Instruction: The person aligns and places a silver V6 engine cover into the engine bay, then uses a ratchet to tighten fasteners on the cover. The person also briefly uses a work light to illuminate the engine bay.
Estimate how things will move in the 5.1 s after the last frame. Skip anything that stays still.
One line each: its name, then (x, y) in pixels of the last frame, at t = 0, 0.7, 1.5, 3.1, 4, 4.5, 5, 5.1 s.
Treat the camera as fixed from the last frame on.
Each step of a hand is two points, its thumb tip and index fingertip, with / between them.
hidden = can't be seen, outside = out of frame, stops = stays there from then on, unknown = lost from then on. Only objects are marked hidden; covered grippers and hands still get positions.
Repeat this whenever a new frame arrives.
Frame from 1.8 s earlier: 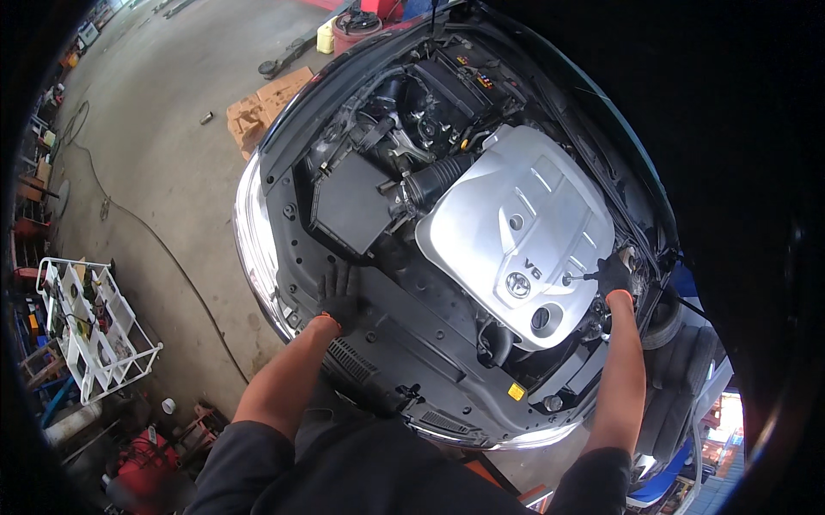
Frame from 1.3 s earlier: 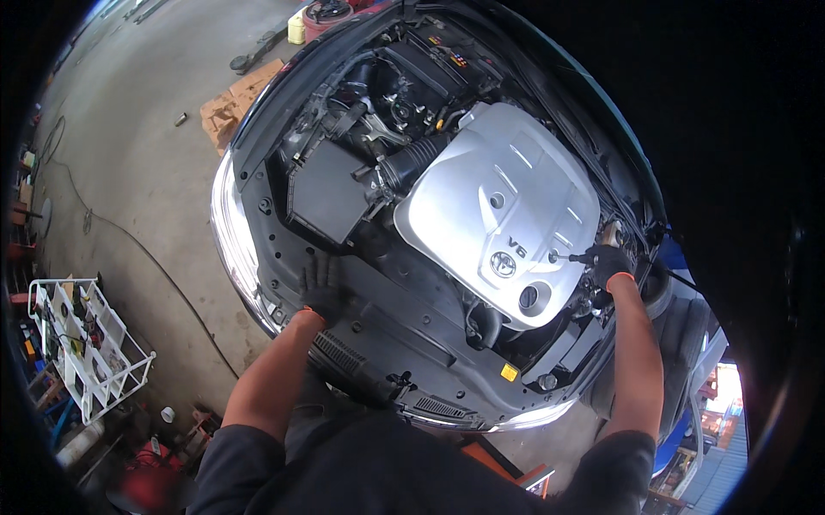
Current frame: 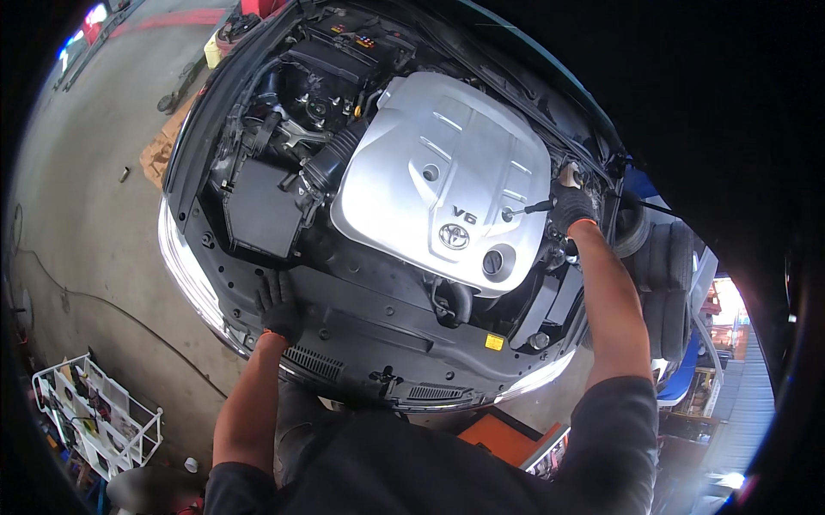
small metal ratchet wrench: (531, 209) (531, 212) (401, 397) (491, 471) (517, 460) (527, 472) (535, 445) (535, 447)
left hand: (309, 308)/(279, 272) (310, 303)/(282, 269) (348, 315)/(352, 317) (509, 461)/(505, 467) (537, 445)/(532, 450) (550, 433)/(547, 422) (547, 427)/(545, 420) (546, 427)/(543, 421)
right hand: (554, 202)/(554, 195) (544, 219)/(546, 208) (413, 420)/(421, 405) (517, 470)/(517, 468) (509, 470)/(506, 466) (520, 466)/(514, 469) (529, 447)/(527, 446) (530, 448)/(526, 447)

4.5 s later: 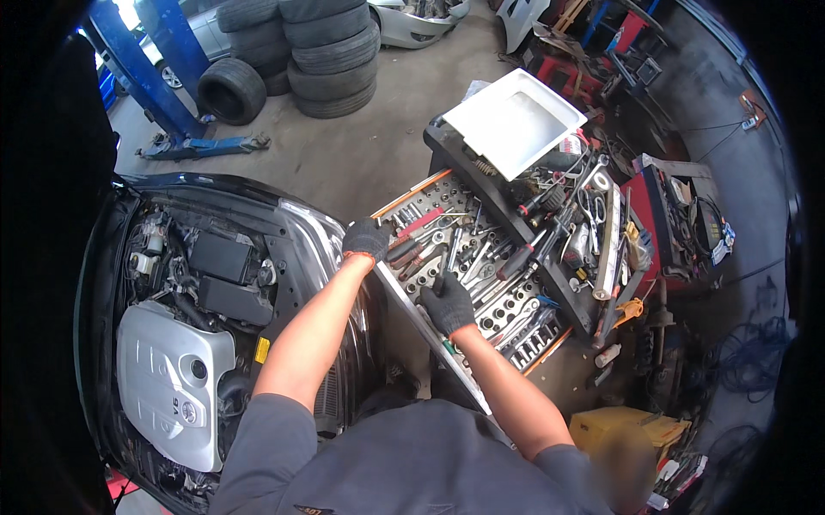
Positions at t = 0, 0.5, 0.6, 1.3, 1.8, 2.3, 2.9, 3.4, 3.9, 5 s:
small metal ratchet wrench: (443, 265) (405, 250) (411, 246) (425, 264) hidden hidden hidden hidden hidden hidden
tool cart drawer of sockets and wrenches: (464, 277) (464, 277) (464, 277) (464, 277) (464, 279) (468, 259) (500, 224) (516, 263) stops
long yellow LED work light: (608, 242) (608, 242) (608, 242) (608, 242) (608, 242) (608, 242) (608, 242) (608, 242) (604, 236) (333, 448)
left hand: (388, 227)/(376, 229) (388, 224)/(382, 223) (389, 225)/(385, 225) (388, 256)/(386, 248) (364, 375)/(364, 373) (371, 439)/(375, 442) (440, 492)/(444, 490) (414, 504)/(418, 504) (393, 423)/(394, 425) (355, 452)/(350, 424)
right hand: (424, 287)/(435, 288) (403, 265)/(409, 258) (406, 263)/(413, 259) (419, 277)/(431, 268) (402, 303)/(403, 291) (433, 329)/(430, 324) (483, 292)/(486, 286) (508, 352)/(510, 343) (592, 253)/(589, 243) (415, 460)/(388, 462)

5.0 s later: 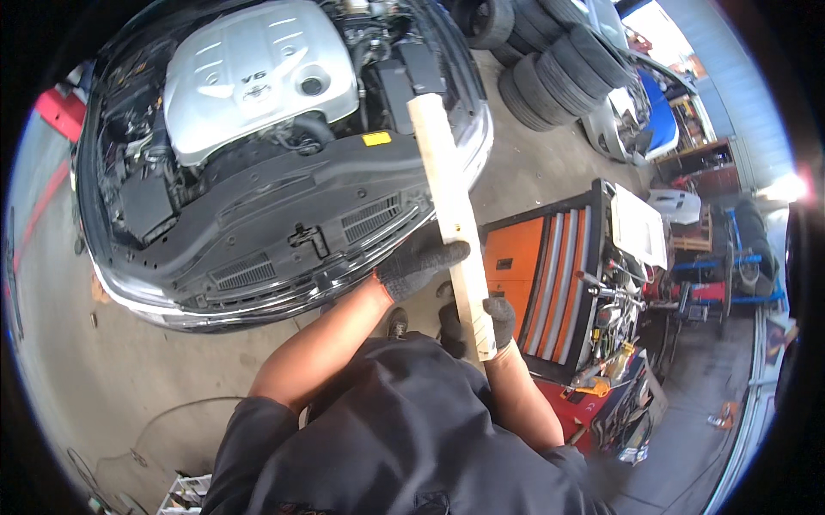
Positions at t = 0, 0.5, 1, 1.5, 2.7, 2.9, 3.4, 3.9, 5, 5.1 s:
long yellow LED work light: (455, 225) (340, 234) (315, 225) (308, 240) (387, 136) (388, 139) (399, 140) (392, 127) (380, 130) (390, 126)
left hand: (460, 249)/(465, 232) (328, 183)/(329, 189) (222, 185)/(256, 171) (201, 214)/(242, 193) (317, 196)/(300, 185) (325, 204)/(309, 193) (374, 219)/(350, 204) (357, 218)/(360, 220) (309, 230)/(319, 237) (312, 227)/(321, 234)
right hand: (494, 304)/(450, 293) (407, 290)/(386, 306) (403, 288)/(405, 255) (409, 292)/(414, 266) (420, 123)/(431, 95) (417, 127)/(437, 110) (366, 172)/(371, 155) (373, 164)/(382, 151) (377, 177)/(376, 156) (377, 176)/(378, 156)

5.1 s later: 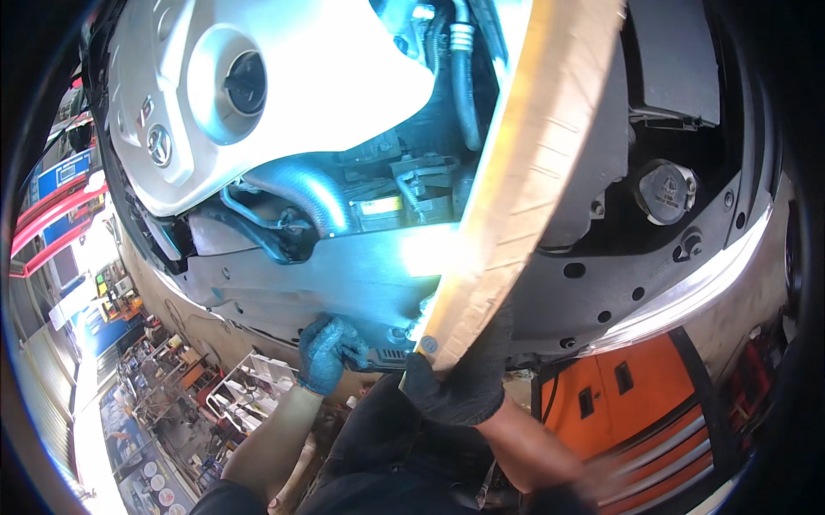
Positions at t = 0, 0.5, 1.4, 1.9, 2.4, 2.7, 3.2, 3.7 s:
long yellow LED work light: (528, 167) (523, 189) (511, 136) (515, 144) (207, 217) (172, 238) (114, 203) (104, 152)
left hand: (333, 321)/(348, 331) (344, 319)/(358, 329) (350, 328)/(364, 337) (365, 318)/(380, 325) (279, 325)/(278, 318) (187, 280)/(172, 278) (182, 264)/(170, 256) (191, 271)/(185, 259)
right hand: (413, 354)/(445, 289) (419, 335)/(457, 288) (426, 324)/(452, 270) (442, 295)/(474, 252) (249, 338)/(241, 290) (209, 315)/(191, 278) (155, 262)/(123, 231) (144, 203)/(104, 179)

